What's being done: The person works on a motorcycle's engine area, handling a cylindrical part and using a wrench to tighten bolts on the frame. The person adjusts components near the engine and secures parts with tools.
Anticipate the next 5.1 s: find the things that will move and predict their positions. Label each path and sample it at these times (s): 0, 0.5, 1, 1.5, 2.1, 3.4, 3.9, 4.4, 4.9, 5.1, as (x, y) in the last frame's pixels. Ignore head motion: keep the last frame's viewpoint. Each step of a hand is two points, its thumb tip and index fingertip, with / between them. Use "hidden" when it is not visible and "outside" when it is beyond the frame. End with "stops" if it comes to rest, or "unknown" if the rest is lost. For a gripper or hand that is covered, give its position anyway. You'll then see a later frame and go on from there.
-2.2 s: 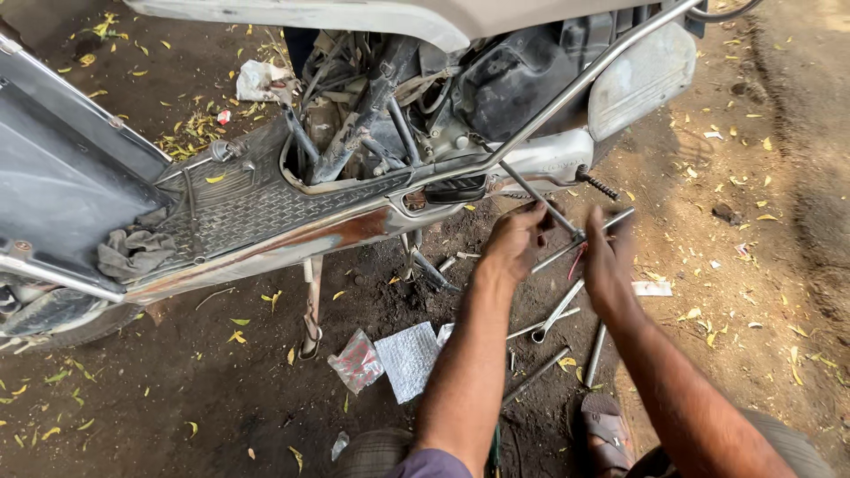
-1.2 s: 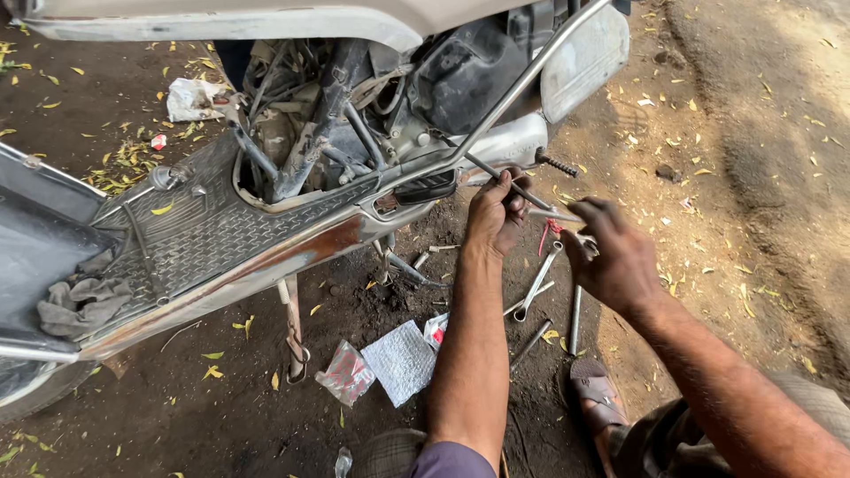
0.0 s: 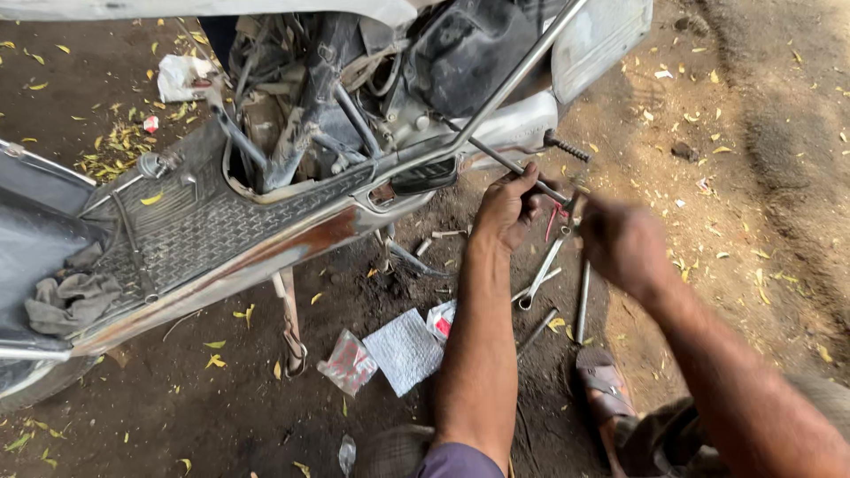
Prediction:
T-handle socket wrench: (534, 182) (530, 185) (527, 183) (535, 174) (532, 181) (525, 178) (514, 183) (518, 190) (525, 179) (515, 184)
left hand: (532, 165)/(540, 176) (525, 162)/(537, 181) (510, 156)/(523, 166) (510, 154)/(523, 159) (517, 156)/(532, 166) (515, 164)/(530, 165) (505, 159)/(518, 169) (497, 157)/(507, 166) (498, 155)/(512, 166) (496, 157)/(514, 171)
right hand: (584, 216)/(576, 205) (613, 216)/(602, 183) (557, 214)/(569, 248) (594, 172)/(583, 194) (590, 178)/(573, 202) (581, 155)/(601, 163) (567, 183)/(589, 165) (563, 165)/(583, 140) (547, 189)/(550, 185) (559, 174)/(575, 143)

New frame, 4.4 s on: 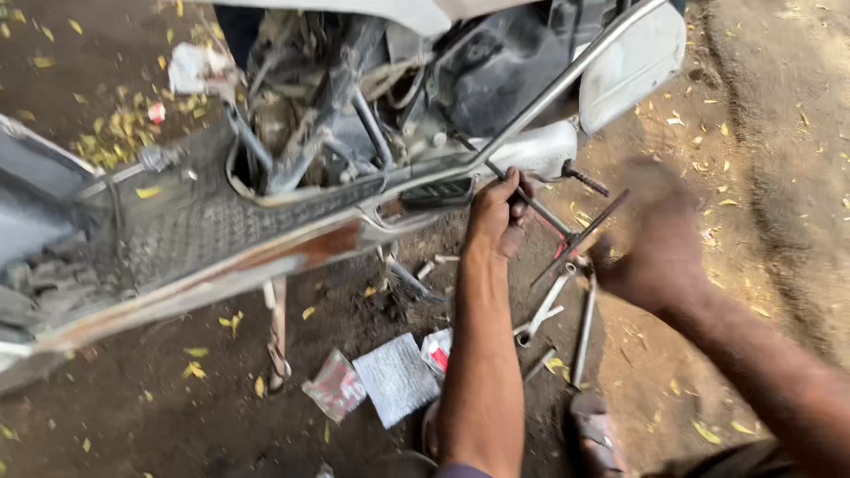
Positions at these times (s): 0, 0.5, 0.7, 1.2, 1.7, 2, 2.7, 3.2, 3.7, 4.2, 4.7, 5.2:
T-handle socket wrench: (534, 206) (542, 195) (533, 200) (526, 210) (522, 198) (527, 204) (609, 199) (609, 188) (610, 181) (620, 185) (622, 176) (626, 177)
left hand: (514, 170)/(524, 180) (516, 168)/(530, 181) (514, 170)/(532, 187) (513, 188)/(534, 196) (512, 182)/(522, 201) (516, 185)/(523, 203) (607, 196)/(616, 208) (608, 183)/(610, 190) (614, 184)/(617, 193) (631, 176)/(641, 188) (623, 168)/(633, 172) (622, 168)/(633, 174)
right hand: (586, 184)/(608, 160) (566, 208)/(567, 204) (581, 193)/(599, 163) (532, 229)/(554, 184) (540, 234)/(551, 219) (540, 238)/(567, 236) (636, 234)/(635, 232) (631, 211)/(629, 196) (624, 219)/(629, 201) (669, 210)/(657, 218) (660, 232)/(672, 204) (683, 238)/(661, 245)

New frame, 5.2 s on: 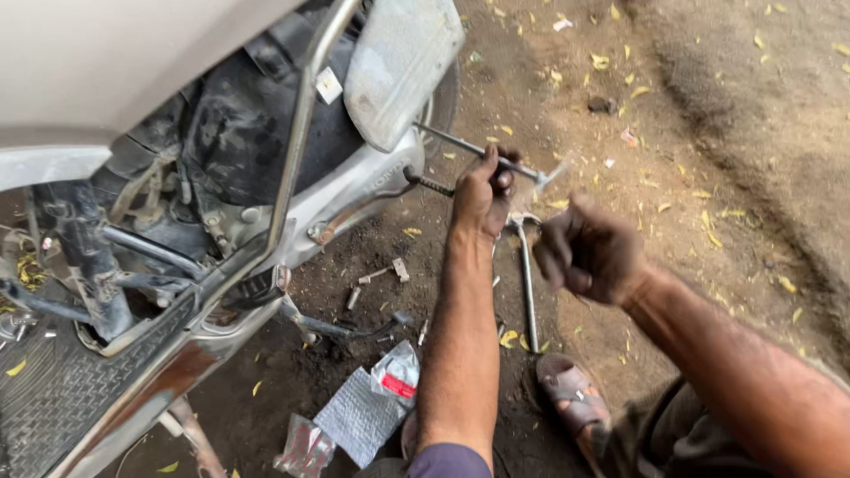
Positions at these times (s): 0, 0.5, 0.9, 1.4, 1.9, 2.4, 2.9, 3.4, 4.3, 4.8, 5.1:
T-handle socket wrench: (497, 159) (498, 171) (487, 170) (490, 165) (498, 210) (480, 209) (487, 223) stops
left hand: (489, 152)/(502, 154) (488, 159)/(499, 155) (482, 170)/(504, 163) (496, 168)/(518, 174) (486, 199)/(496, 203) (480, 207)/(496, 210) (489, 206)/(499, 211) (481, 209)/(493, 213) (476, 210)/(487, 215) (474, 205)/(481, 210) (473, 206)/(481, 208)
right hand: (548, 226)/(538, 235) (547, 230)/(526, 199) (514, 196)/(524, 188) (517, 192)/(515, 199) (525, 235)/(522, 226) (501, 239)/(510, 227) (543, 234)/(529, 261) (545, 252)/(551, 243) (536, 244)/(535, 244) (554, 237)/(547, 254) (533, 246)/(541, 258)

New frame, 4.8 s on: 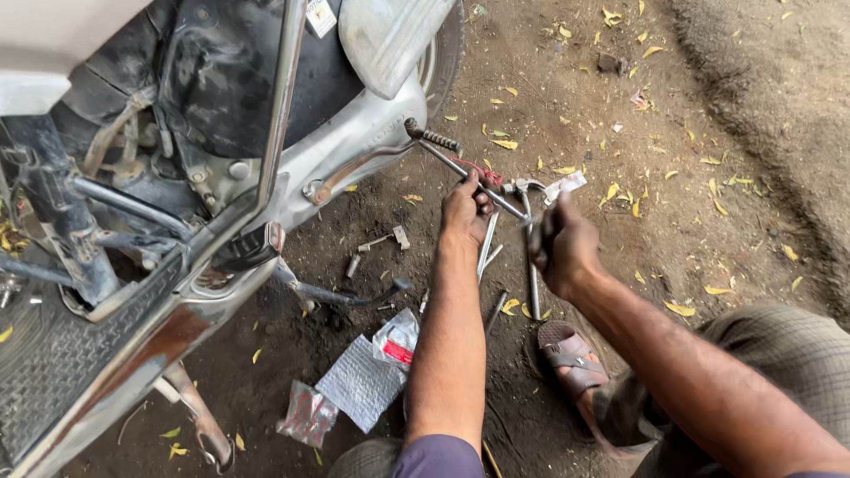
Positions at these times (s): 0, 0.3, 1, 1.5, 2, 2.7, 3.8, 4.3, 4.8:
T-handle socket wrench: (489, 193) (485, 191) (492, 177) (488, 184) (483, 189) (496, 179) (526, 322) (531, 373) (531, 373)
left hand: (473, 172)/(480, 177) (471, 172)/(480, 175) (494, 178)/(505, 180) (490, 173)/(500, 177) (491, 185)/(505, 190) (499, 169)/(508, 184) (403, 304)/(411, 309) (384, 284)/(385, 283) (374, 279)/(374, 276)
right hand: (555, 203)/(548, 220) (534, 212)/(542, 225) (533, 204)/(529, 221) (540, 217)/(542, 210) (512, 228)/(514, 198) (513, 203)/(510, 194) (500, 365)/(505, 354) (458, 285)/(460, 270) (419, 250)/(414, 241)

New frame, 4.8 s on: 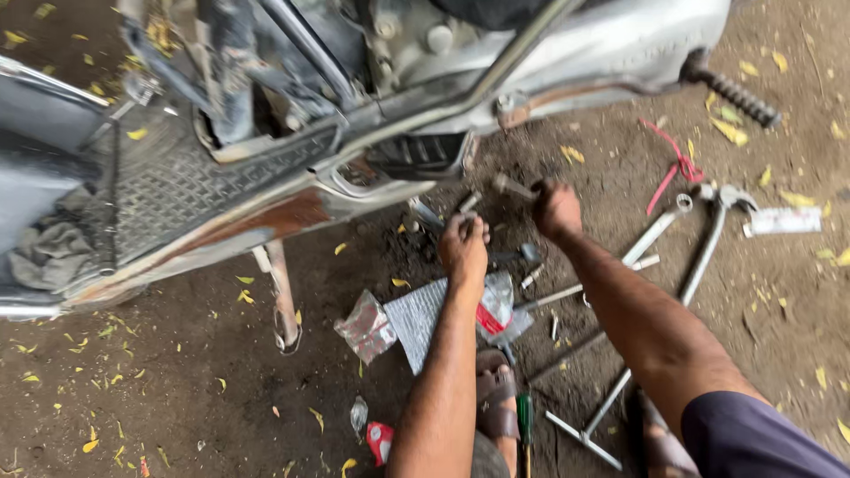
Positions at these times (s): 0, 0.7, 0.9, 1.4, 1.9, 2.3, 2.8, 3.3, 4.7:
small metal bracket with flat arm: (521, 190) (482, 301) (478, 303) (495, 313) (502, 324) (523, 323) (551, 150) (520, 123) (546, 114)
left hand: (480, 220)/(481, 217) (488, 236)/(496, 233) (482, 251)/(481, 246) (501, 262)/(495, 251) (500, 252)/(495, 243) (508, 238)/(503, 229) (426, 120)/(435, 107) (435, 147)/(432, 136) (462, 126)/(459, 122)
right hand: (539, 203)/(537, 190) (547, 287)/(553, 279) (553, 313)/(558, 306) (561, 239)/(553, 238) (543, 244)/(545, 249) (537, 230)/(532, 222) (554, 122)/(549, 103) (540, 106)/(542, 85) (536, 108)/(530, 103)

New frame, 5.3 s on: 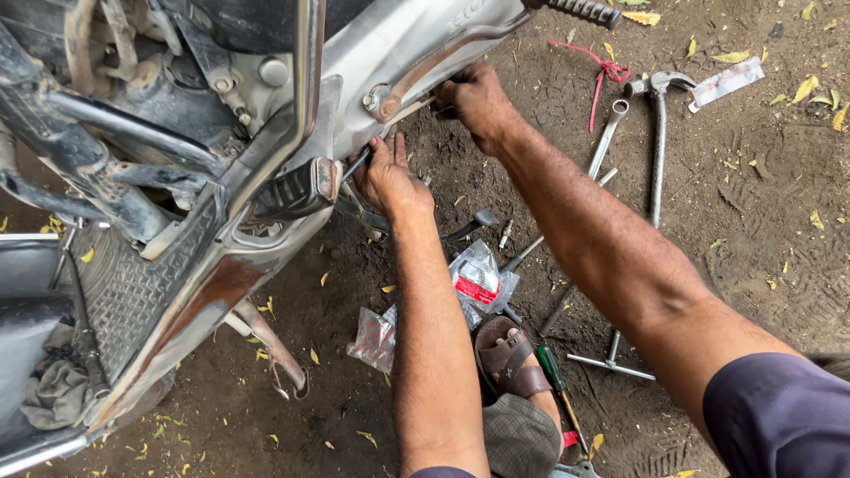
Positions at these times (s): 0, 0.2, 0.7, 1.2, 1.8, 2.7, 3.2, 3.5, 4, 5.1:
T-handle socket wrench: (622, 319) (622, 319) (622, 319) (622, 319) (622, 319) (622, 319) (622, 319) (622, 319) (622, 319) (639, 302)
left hand: (372, 139)/(368, 134) (372, 138)/(368, 135) (381, 138)/(379, 133) (370, 140)/(363, 134) (378, 142)/(364, 136) (371, 139)/(363, 130) (374, 140)/(367, 130) (373, 140)/(374, 132) (362, 141)/(364, 128) (453, 210)/(458, 209)
right hand: (440, 96)/(432, 93) (438, 93)/(430, 88) (441, 94)/(432, 90) (429, 84)/(436, 78) (489, 238)/(490, 232) (406, 142)/(399, 137) (397, 138)/(393, 135) (393, 138)/(390, 137) (372, 136)/(398, 133) (621, 307)/(638, 303)

